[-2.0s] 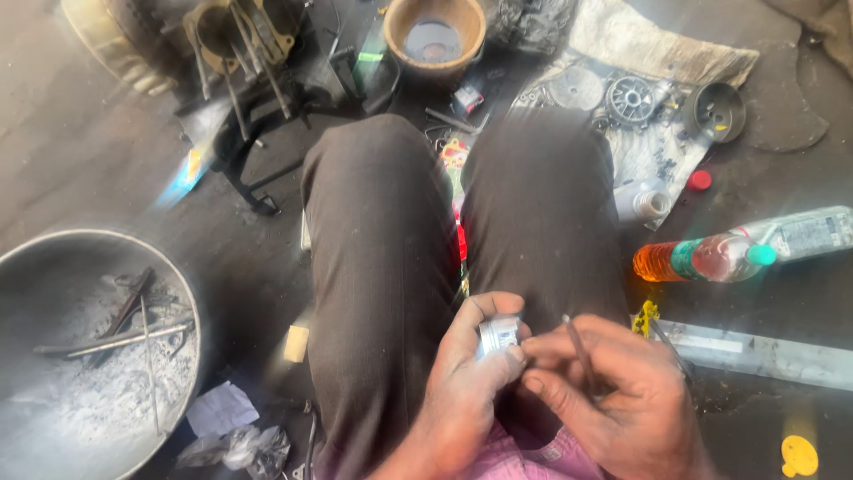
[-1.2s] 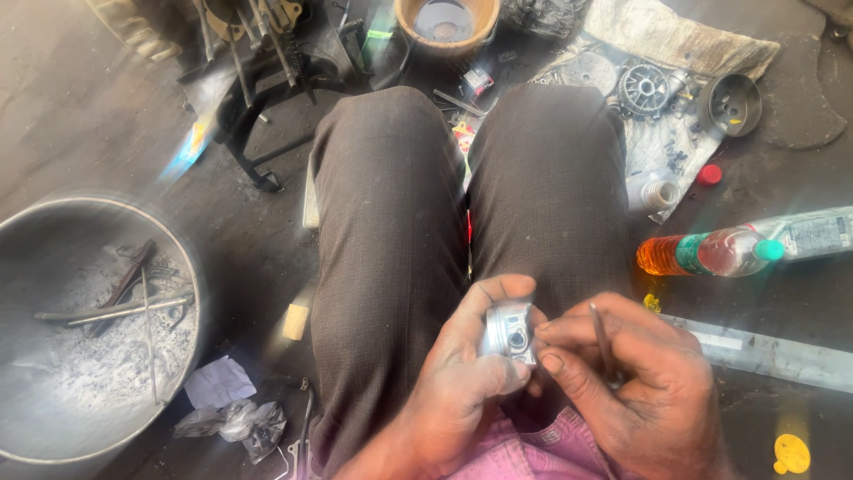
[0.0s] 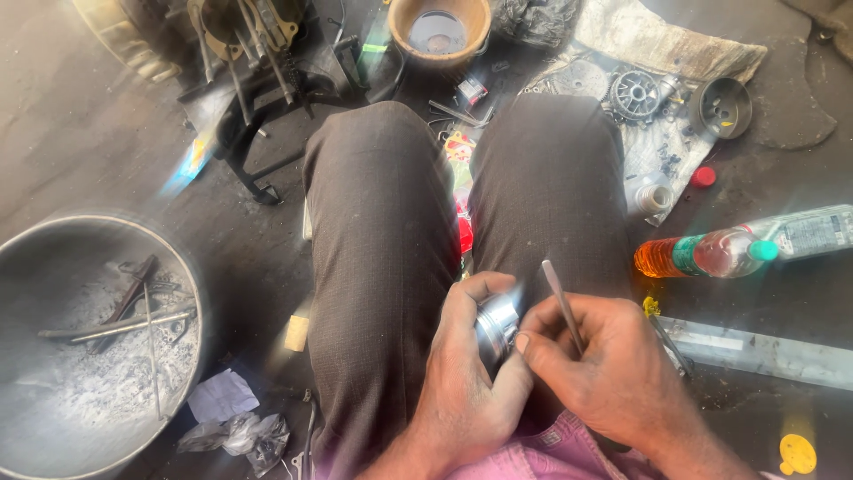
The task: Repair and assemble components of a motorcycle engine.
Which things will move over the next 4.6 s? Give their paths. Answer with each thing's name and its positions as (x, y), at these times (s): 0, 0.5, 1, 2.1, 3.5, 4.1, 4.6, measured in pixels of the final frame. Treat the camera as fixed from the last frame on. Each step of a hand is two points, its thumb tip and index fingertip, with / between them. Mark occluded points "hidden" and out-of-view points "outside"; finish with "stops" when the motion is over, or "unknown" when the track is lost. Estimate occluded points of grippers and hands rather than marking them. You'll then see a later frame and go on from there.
silver engine piston: (497, 328) (501, 327) (493, 332) (494, 349) (502, 322) stops
green-handled flat screwdriver: (580, 347) hidden hidden (582, 342) (585, 326) stops
left hand: (520, 346)/(500, 284) (485, 325)/(502, 278) (481, 306)/(495, 298) (514, 337)/(511, 337) (494, 302)/(513, 278) (494, 306)/(515, 280) (494, 302)/(516, 285)
right hand: (520, 338)/(527, 345) (528, 326)/(538, 320) (523, 331)/(533, 328) (527, 339)/(530, 338) (528, 318)/(540, 304) (523, 322)/(533, 305) (524, 322)/(534, 313)

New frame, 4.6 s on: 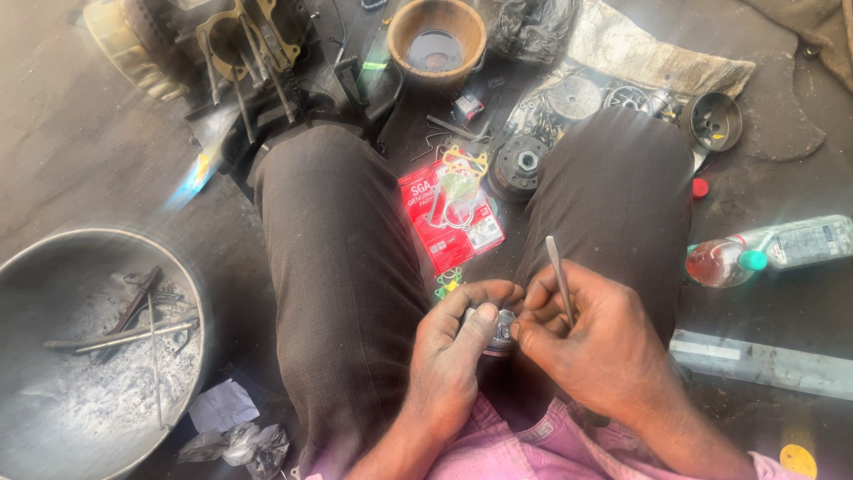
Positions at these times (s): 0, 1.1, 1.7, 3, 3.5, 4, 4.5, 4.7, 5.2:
green-handled flat screwdriver: (574, 331) (575, 386) (577, 345) (580, 326) (581, 322) (577, 308) (565, 317) (565, 310) (570, 310)
left hand: (489, 307)/(511, 290) (481, 303)/(519, 301) (495, 316)/(518, 300) (485, 316)/(508, 290) (486, 316)/(511, 290) (465, 292)/(509, 289) (440, 279)/(502, 307) (434, 281)/(501, 295) (448, 281)/(497, 286)
right hand: (519, 328)/(529, 318) (514, 338)/(503, 302) (522, 325)/(531, 317) (523, 331)/(529, 305) (522, 326)/(535, 311) (522, 315)/(529, 287) (508, 321)/(517, 301) (509, 317)/(521, 298) (513, 315)/(524, 291)

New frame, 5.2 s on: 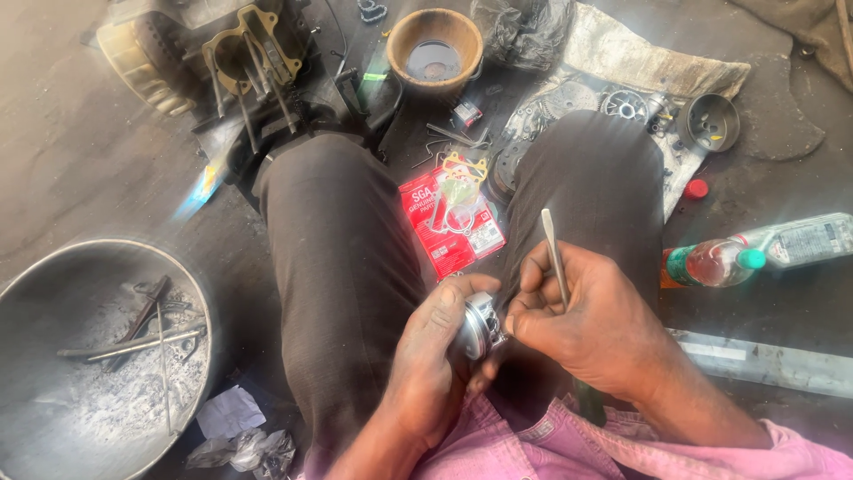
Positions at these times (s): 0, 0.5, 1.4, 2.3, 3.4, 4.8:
silver engine piston: (481, 325) (483, 317) (469, 321) (486, 361) (482, 361) (479, 318)
green-handled flat screwdriver: (568, 313) (564, 310) (570, 309) (575, 329) (536, 442) (536, 442)
left hand: (447, 285)/(496, 290) (457, 291)/(494, 282) (442, 282)/(489, 292) (496, 311)/(506, 328) (496, 324)/(503, 341) (460, 322)/(479, 255)
right hand: (512, 318)/(523, 294) (508, 317)/(519, 300) (517, 307)/(525, 292) (523, 320)/(529, 302) (514, 330)/(511, 323) (537, 341)/(524, 319)

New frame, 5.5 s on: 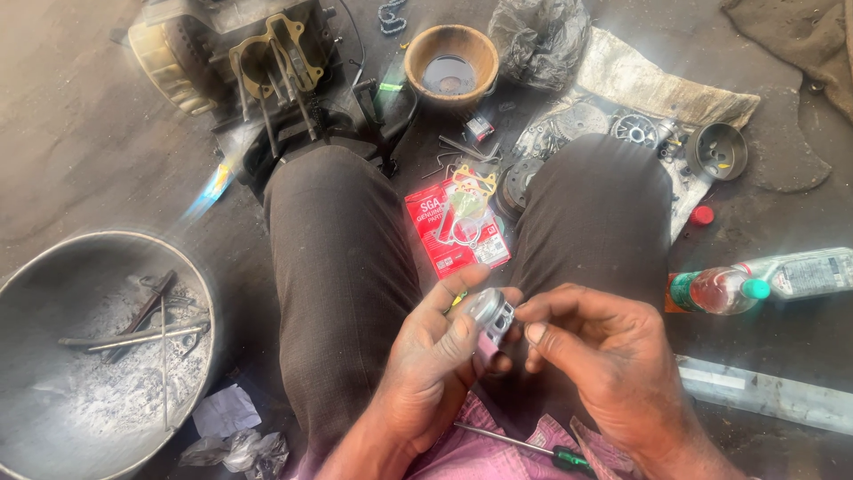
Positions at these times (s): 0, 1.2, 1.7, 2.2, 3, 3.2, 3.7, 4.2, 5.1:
silver engine piston: (486, 324) hidden hidden (531, 341) (533, 339) (535, 335) (515, 325) (480, 269) (491, 294)
right hand: (535, 332)/(523, 319) (546, 336)/(540, 323) unknown

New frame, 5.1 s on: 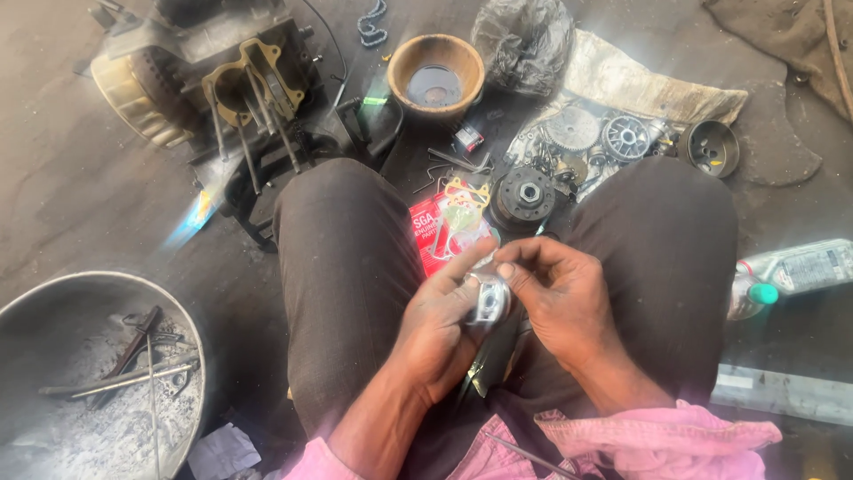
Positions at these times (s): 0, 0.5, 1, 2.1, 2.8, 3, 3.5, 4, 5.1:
silver engine piston: (486, 301) (474, 287) (468, 283) (474, 285) (482, 285) (484, 287) (477, 285) stops
left hand: (476, 276)/(488, 242) (468, 270)/(489, 254) (471, 271)/(472, 248) (477, 274)/(483, 253) (487, 285)/(486, 252) (480, 307)/(485, 253) (464, 280)/(476, 242) (473, 288)/(479, 238) (471, 281)/(476, 241)
right hand: (504, 270)/(499, 261) (513, 268)/(511, 256) (493, 301)/(517, 287) (509, 292)/(513, 283) (513, 293)/(521, 285) (514, 292)/(523, 284) (504, 294)/(507, 288) (506, 295)/(507, 293) (507, 301)/(501, 305)

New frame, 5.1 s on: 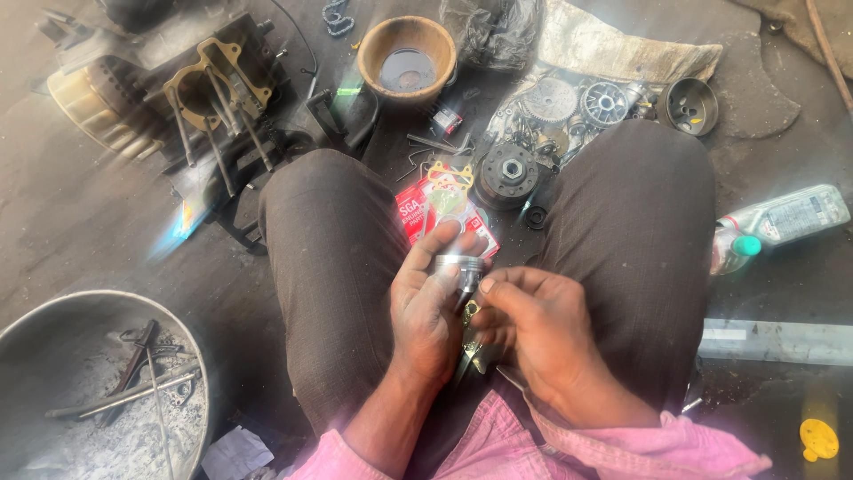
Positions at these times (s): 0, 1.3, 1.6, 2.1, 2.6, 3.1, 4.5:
silver engine piston: (457, 276) (474, 270) (467, 283) (465, 286) (461, 269) (459, 279) (454, 272)
left hand: (452, 269)/(453, 228) (457, 268)/(470, 232) (427, 247)/(491, 247) (425, 249)/(473, 239) (424, 246)/(470, 237) (421, 238)/(476, 251) (423, 242)/(464, 242)
right hand: (491, 284)/(485, 289) (534, 253)/(533, 248) (510, 264)/(510, 258) (481, 275)/(482, 273) (474, 268)/(477, 272) (470, 273)/(469, 271) (470, 262)/(462, 255)

